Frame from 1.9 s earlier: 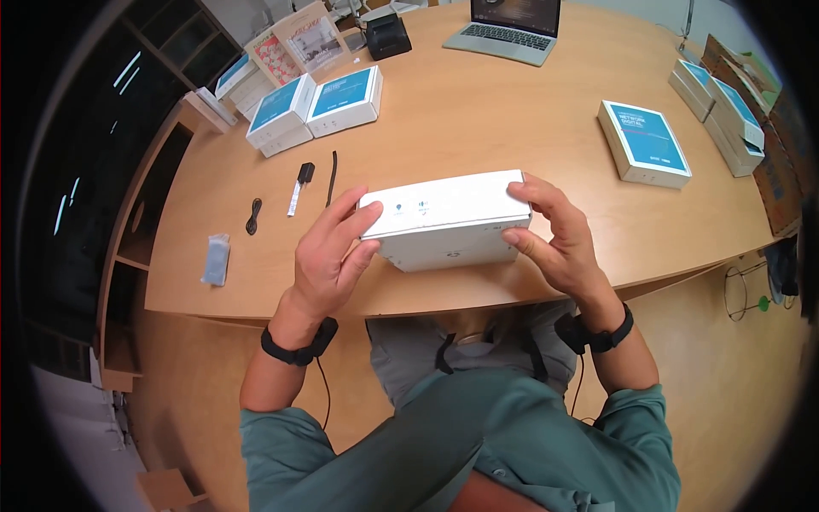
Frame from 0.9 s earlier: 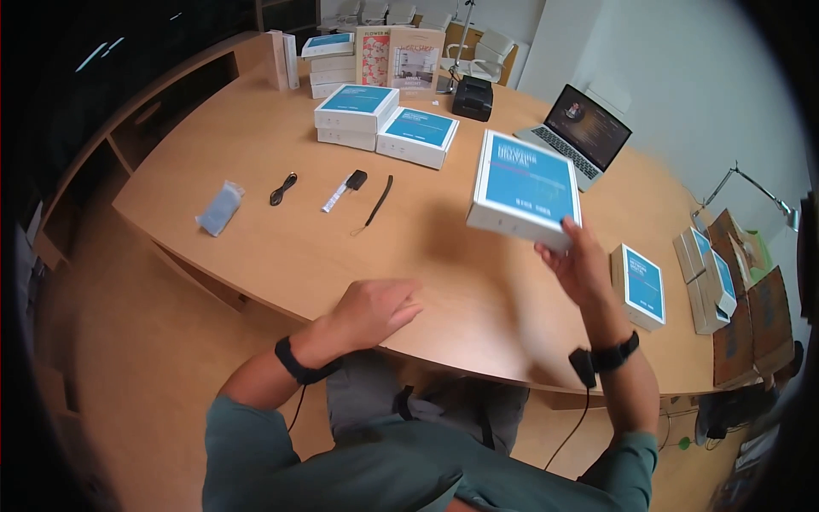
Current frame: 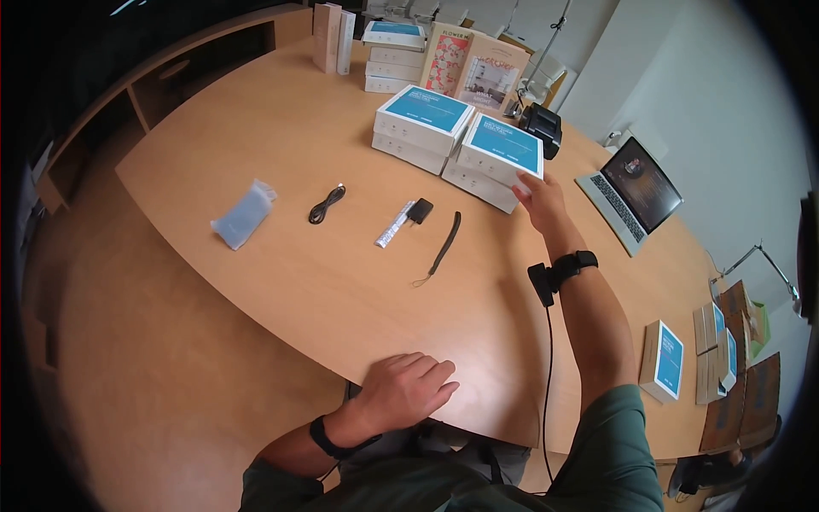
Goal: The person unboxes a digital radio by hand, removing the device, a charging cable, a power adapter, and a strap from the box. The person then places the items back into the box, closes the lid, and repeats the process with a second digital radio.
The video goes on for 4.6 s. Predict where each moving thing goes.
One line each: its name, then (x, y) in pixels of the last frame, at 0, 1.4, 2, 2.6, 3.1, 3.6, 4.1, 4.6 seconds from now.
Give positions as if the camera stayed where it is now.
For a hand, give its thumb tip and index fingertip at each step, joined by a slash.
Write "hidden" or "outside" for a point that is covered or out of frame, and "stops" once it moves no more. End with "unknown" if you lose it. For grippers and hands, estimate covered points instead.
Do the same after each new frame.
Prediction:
white and teal radio box: (663, 360) (550, 382) (543, 415) (568, 410) (537, 384) (537, 375) (548, 374) (551, 375)
black wrist strap: (445, 244) (445, 244) (445, 244) (445, 244) (445, 244) (445, 244) (445, 244) (549, 268)
left hand: (451, 385)/(448, 372) (492, 428)/(522, 397) (493, 460)/(526, 444) (592, 370)/(618, 328) (567, 231)/(558, 204) (570, 264)/(562, 243) (453, 219)/(445, 218) (532, 280)/(523, 278)
right hand: (522, 167)/(525, 164) (580, 401)/(603, 365) (586, 434)/(595, 396) (570, 433)/(595, 398) (566, 433)/(582, 403) (554, 437)/(573, 402) (567, 422)/(581, 392) (566, 427)/(586, 395)

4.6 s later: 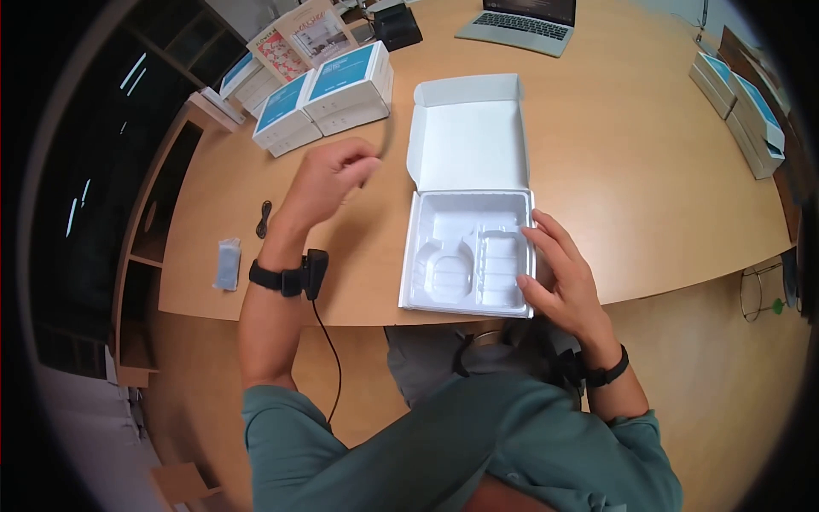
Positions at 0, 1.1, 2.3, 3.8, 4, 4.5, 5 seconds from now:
white and teal radio box: (470, 230) (466, 234) (466, 232) (465, 235) (469, 239) (463, 223) (457, 216)
black wrist strap: (385, 141) (500, 198) stops
slim stick in white wrapper: hidden (302, 195) (493, 207) stops
black power adapter: (310, 174) (310, 174) (315, 173) (449, 259) stops
coiled black charging cable: (264, 219) (264, 219) (264, 219) (350, 185) (467, 212) (455, 199) (455, 199)
left hand: (369, 164)/(367, 167) (299, 210)/(291, 214) (316, 180)/(311, 162) (344, 202)/(342, 188) (451, 223)/(457, 210) (348, 189)/(350, 178) (244, 253)/(230, 241)
right hand: (523, 280)/(527, 232) (524, 280)/(526, 233) (525, 277)/(527, 231) (521, 277)/(524, 231) (521, 277)/(525, 230) (519, 264)/(516, 219) (515, 255)/(511, 210)

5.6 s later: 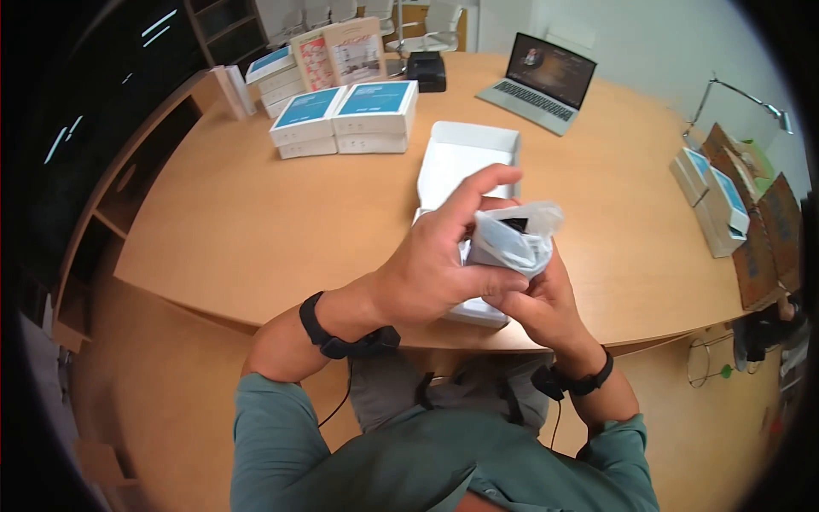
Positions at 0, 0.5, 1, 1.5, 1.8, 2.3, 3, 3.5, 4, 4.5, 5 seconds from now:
black radio in translucent plastic sleeve: (511, 241) (494, 152) (464, 114) (474, 107) (479, 102) (462, 95) (459, 78) (460, 119) (441, 119) (421, 123) (428, 139)
left hand: (512, 281)/(500, 169) (464, 160)/(462, 152) (446, 135)/(441, 116) (432, 131)/(435, 117) (438, 133)/(436, 120) (422, 109)/(428, 101) (397, 85)/(402, 85) (435, 114)/(432, 111) (413, 94)/(413, 103) (401, 86)/(398, 104) (418, 101)/(407, 113)
right hand: (488, 294)/(504, 207) (496, 202)/(502, 154) (486, 172)/(484, 125) (499, 164)/(498, 121) (498, 158)/(503, 115) (504, 147)/(495, 120) (532, 115)/(517, 114) (482, 173)/(470, 139) (476, 181)/(464, 152) (471, 185)/(458, 164) (470, 206)/(452, 180)

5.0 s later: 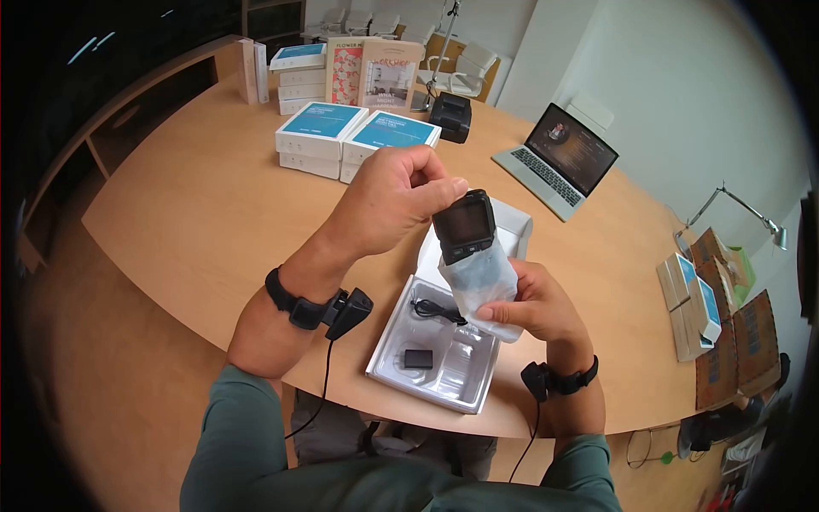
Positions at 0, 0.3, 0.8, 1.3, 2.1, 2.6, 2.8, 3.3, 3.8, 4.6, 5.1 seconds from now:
black radio in translucent plastic sleeve: (472, 253) (472, 258) (476, 265) (473, 259) (498, 254) (501, 258) (505, 256) (521, 253) (520, 236) (504, 241) (500, 244)
left hand: (463, 185)/(445, 193) (466, 192)/(446, 198) (470, 203)/(451, 208) (463, 184)/(448, 195) (498, 265)/(507, 181) (494, 277)/(524, 192) (492, 280)/(525, 195) (493, 282)/(535, 233) (478, 261)/(506, 198) (485, 210)/(480, 194) (492, 200)/(484, 188)
right hand: (479, 314)/(465, 275) (474, 318)/(461, 278) (472, 315)/(461, 276) (472, 313)/(458, 278) (488, 278)/(482, 241) (494, 274)/(492, 226) (499, 265)/(505, 221) (527, 258)/(536, 217) (527, 256)/(547, 218) (521, 273)/(508, 242) (532, 258)/(490, 247)

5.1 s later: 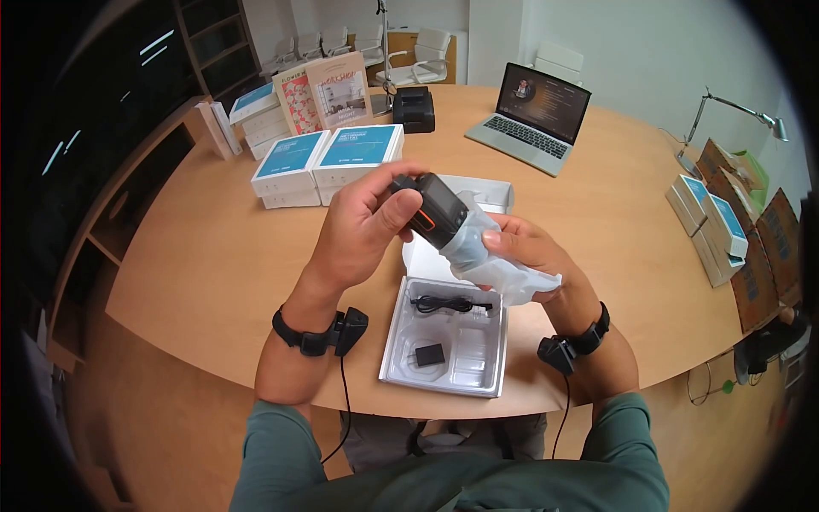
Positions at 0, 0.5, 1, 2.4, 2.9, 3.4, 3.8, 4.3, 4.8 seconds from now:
left hand: (414, 191)/(424, 177) (417, 191)/(401, 215) (424, 202)/(433, 195) (438, 235)/(436, 188) (432, 213)/(435, 186) (436, 225)/(436, 184) (442, 253)/(449, 194) (423, 246)/(440, 204) (423, 229)/(432, 185)
right hand: (490, 232)/(452, 232) (481, 225)/(449, 250) (480, 255)/(440, 240) (450, 274)/(446, 221) (450, 279)/(443, 224) (450, 273)/(450, 216) (453, 261)/(459, 210) (452, 269)/(453, 216) (453, 270)/(452, 216)

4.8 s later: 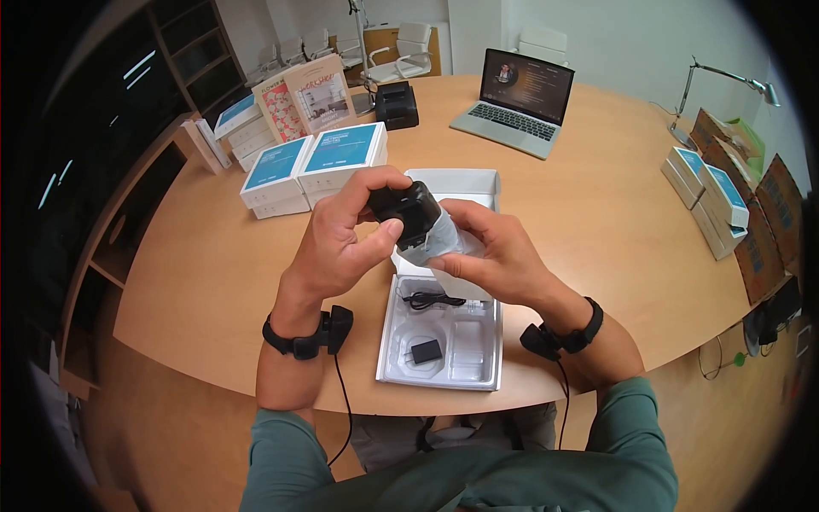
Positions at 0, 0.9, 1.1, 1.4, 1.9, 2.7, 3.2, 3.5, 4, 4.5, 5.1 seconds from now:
black radio in translucent plastic sleeve: (425, 224) (435, 225) (434, 228) (433, 231) (432, 230) (413, 214) (411, 216) (411, 212) (405, 218) (427, 227) (460, 225)
left hand: (397, 227)/(402, 182) (413, 254)/(423, 186) (416, 258)/(428, 190) (419, 260)/(429, 191) (418, 261)/(427, 190) (357, 228)/(367, 156) (361, 233)/(370, 160) (363, 216)/(369, 157) (374, 207)/(377, 168) (418, 229)/(417, 188) (452, 265)/(449, 207)
right hand: (434, 265)/(430, 211) (447, 246)/(441, 204) (443, 248)/(440, 206) (440, 251)/(439, 206) (441, 252)/(438, 208) (447, 246)/(449, 199) (450, 243)/(446, 204) (440, 251)/(427, 216) (439, 247)/(420, 226) (434, 247)/(423, 206) (470, 201)/(459, 168)

